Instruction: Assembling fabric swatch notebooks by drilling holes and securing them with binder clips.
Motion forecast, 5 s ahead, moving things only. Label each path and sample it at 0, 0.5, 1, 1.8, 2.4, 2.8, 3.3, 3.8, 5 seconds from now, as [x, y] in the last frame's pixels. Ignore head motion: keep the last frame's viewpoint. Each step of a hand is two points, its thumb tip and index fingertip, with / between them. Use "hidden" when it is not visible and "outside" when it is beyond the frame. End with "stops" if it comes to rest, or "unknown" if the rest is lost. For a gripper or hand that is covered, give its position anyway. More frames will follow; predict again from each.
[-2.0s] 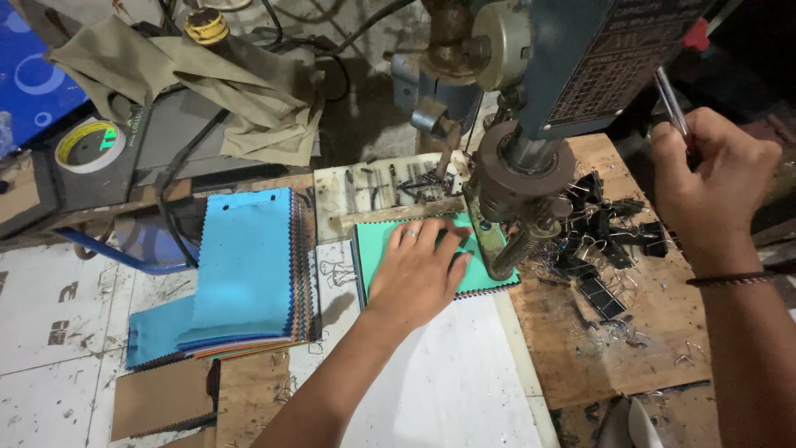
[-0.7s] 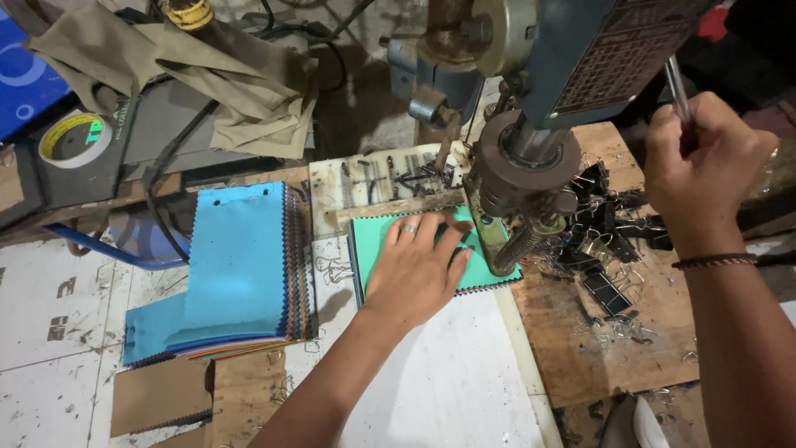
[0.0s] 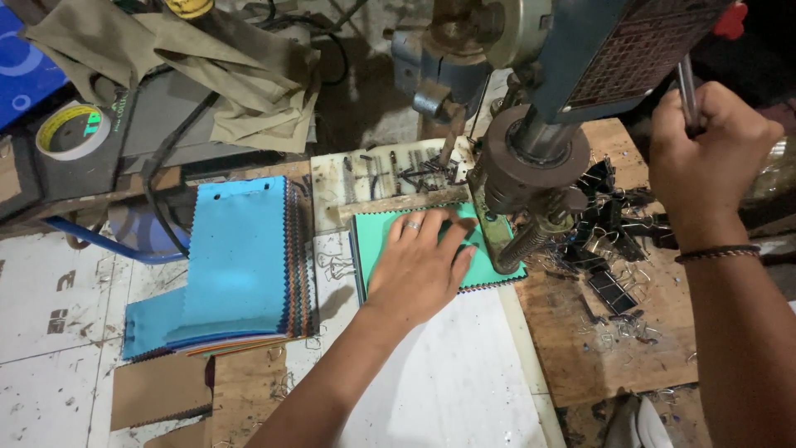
drill press feed lever with red knobs: [688, 90] [687, 91] [689, 95] [707, 98] [707, 101] hidden hidden hidden [671, 92]
right hand: [681, 91]/[695, 146] [677, 86]/[690, 142] [678, 81]/[683, 134] [640, 118]/[670, 142] [656, 114]/[661, 128] [669, 119]/[664, 127] [667, 126]/[647, 144] [652, 87]/[658, 83] [729, 12]/outside

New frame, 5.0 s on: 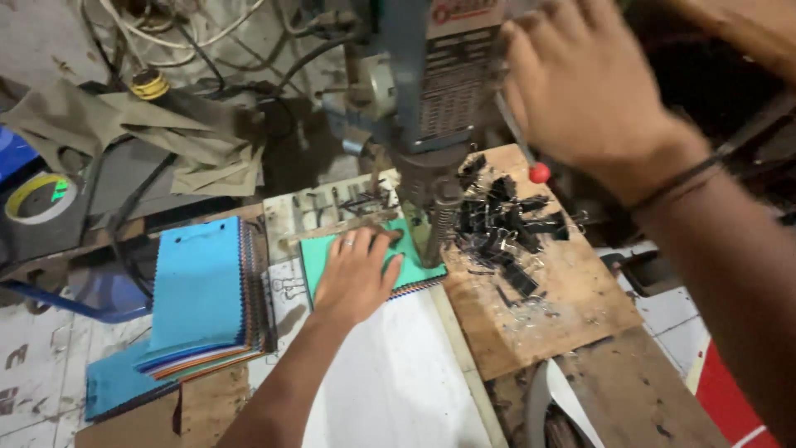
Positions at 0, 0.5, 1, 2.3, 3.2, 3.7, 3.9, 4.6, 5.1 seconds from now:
green and blue clipped swatch book: [371, 261] [375, 258] [371, 278] outside outside outside outside outside [343, 421]
wooden-handled screwdriver: [560, 431] [560, 425] [561, 422] [477, 445] outside [499, 400] [490, 408] stops
left hand: [399, 257]/[388, 241] [352, 303]/[368, 268] [371, 305]/[378, 298] [422, 425]/[400, 392] [411, 404]/[399, 362] [408, 414]/[402, 368] [413, 413]/[407, 370] outside/[349, 411] outside

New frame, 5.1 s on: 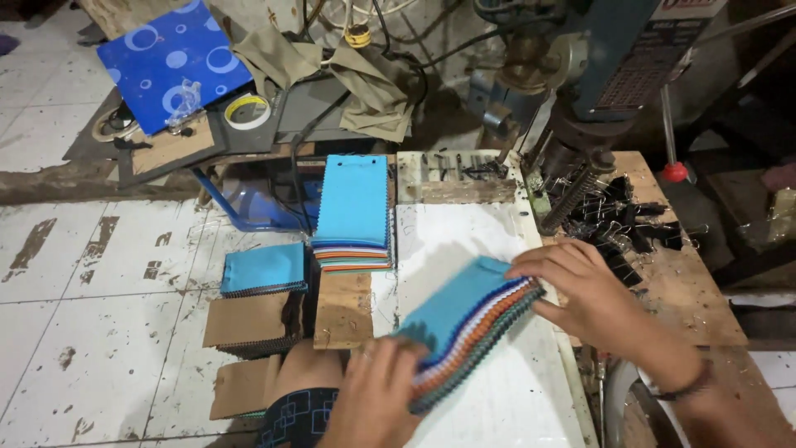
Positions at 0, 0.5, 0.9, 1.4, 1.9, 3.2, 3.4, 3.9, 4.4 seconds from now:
green and blue clipped swatch book: [458, 330] [476, 355] [484, 361] [483, 376] [475, 370] [360, 191] stops
left hand: [432, 396]/[429, 352] [499, 420]/[487, 373] [459, 389]/[430, 349] [461, 374]/[457, 379] [446, 347]/[435, 350] [333, 192]/[318, 187] [333, 194]/[315, 188] [343, 180]/[334, 160] [365, 199]/[341, 172]
right hand: [525, 314]/[511, 278] [553, 327]/[546, 313] [513, 380]/[524, 371] [514, 379]/[522, 389] [479, 342]/[485, 327] [369, 189]/[397, 183] [368, 191]/[397, 184] [412, 228]/[405, 259] [333, 249]/[324, 280]

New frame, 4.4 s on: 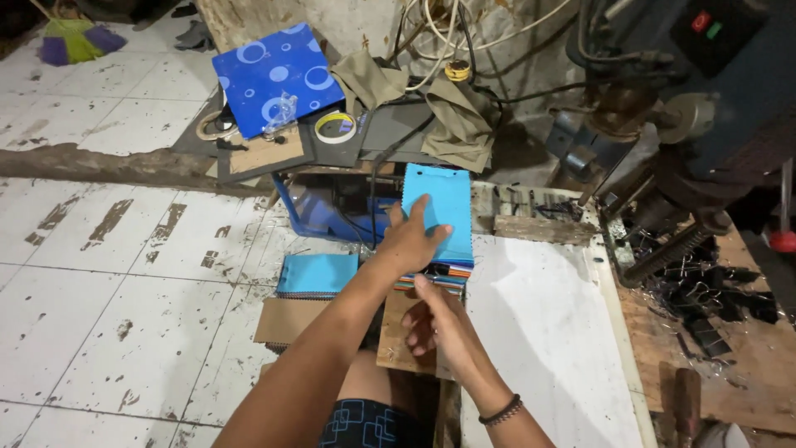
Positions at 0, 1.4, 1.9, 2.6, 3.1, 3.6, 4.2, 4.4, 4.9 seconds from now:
blue-topped fabric swatch stack: [317, 274] [317, 274] [317, 274] [313, 262] [320, 262] [315, 273] [321, 290] [446, 336] [579, 344]
left hand: [448, 225]/[423, 195] [336, 293]/[344, 284] [293, 325]/[291, 325] [285, 286]/[269, 283] [294, 286]/[275, 283] [324, 277]/[318, 273] [332, 332]/[322, 314] [433, 391]/[426, 343] [582, 376]/[564, 375]
right hand: [422, 271]/[403, 299] [624, 332]/[607, 291] [384, 368]/[372, 347] [281, 278]/[266, 279] [290, 271]/[278, 271] [289, 248]/[291, 254] [313, 253]/[311, 240] [425, 269]/[422, 264] [560, 274]/[554, 281]

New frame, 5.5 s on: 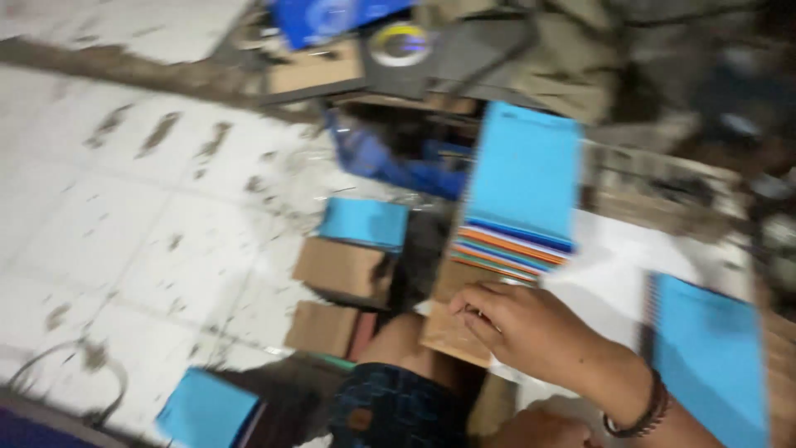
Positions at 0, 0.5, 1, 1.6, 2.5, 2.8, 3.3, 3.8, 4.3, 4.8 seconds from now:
brown-topped fabric swatch stack: [341, 269] [329, 268] [333, 268] [309, 260] [581, 440] [599, 422] [591, 421] [596, 422] [590, 433] [590, 437]
left hand: [553, 386]/[547, 390] [336, 290]/[328, 280] [348, 286]/[339, 280] [318, 262]/[333, 258] outside outside outside outside outside outside
right hand: [466, 315]/[455, 311] [363, 271]/[367, 271] [371, 274]/[386, 275] [335, 254]/[355, 254] [586, 337]/[567, 326] outside outside outside outside outside

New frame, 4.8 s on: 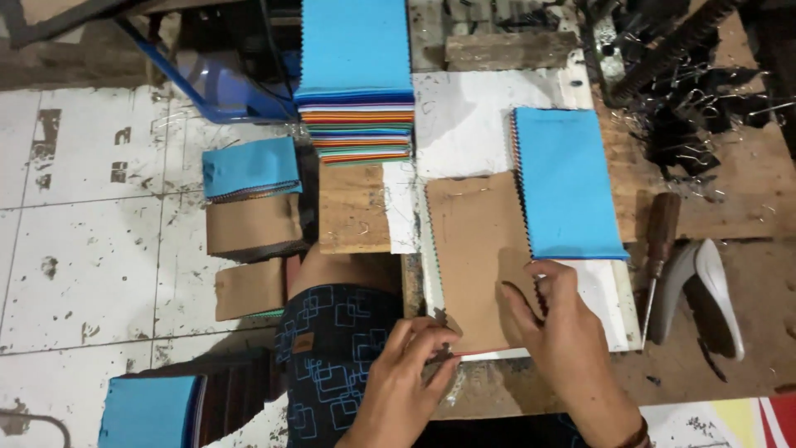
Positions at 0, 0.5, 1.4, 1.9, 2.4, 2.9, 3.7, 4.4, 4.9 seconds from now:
blue-topped fabric swatch stack: [568, 183] [568, 183] [568, 183] [568, 183] [568, 183] [568, 183] [563, 185] [575, 204] [564, 212]
brown-topped fabric swatch stack: [483, 264] [486, 264] [493, 263] [490, 248] [493, 263] [485, 261] [486, 257] [512, 259] [498, 259]
left hand: [456, 363]/[457, 339] [453, 199]/[415, 192] [494, 193]/[470, 161] [469, 172]/[474, 166] [457, 210]/[444, 177] [454, 355]/[458, 333] [454, 348]/[458, 328] [563, 348]/[549, 316] [518, 369]/[525, 340]
right hand: [506, 301]/[536, 272] [533, 354]/[525, 320] [536, 351]/[527, 324] [549, 349]/[533, 307] [536, 358]/[529, 322] [532, 355]/[528, 326] [589, 270]/[578, 240] [600, 291]/[596, 254] [559, 144]/[536, 125]

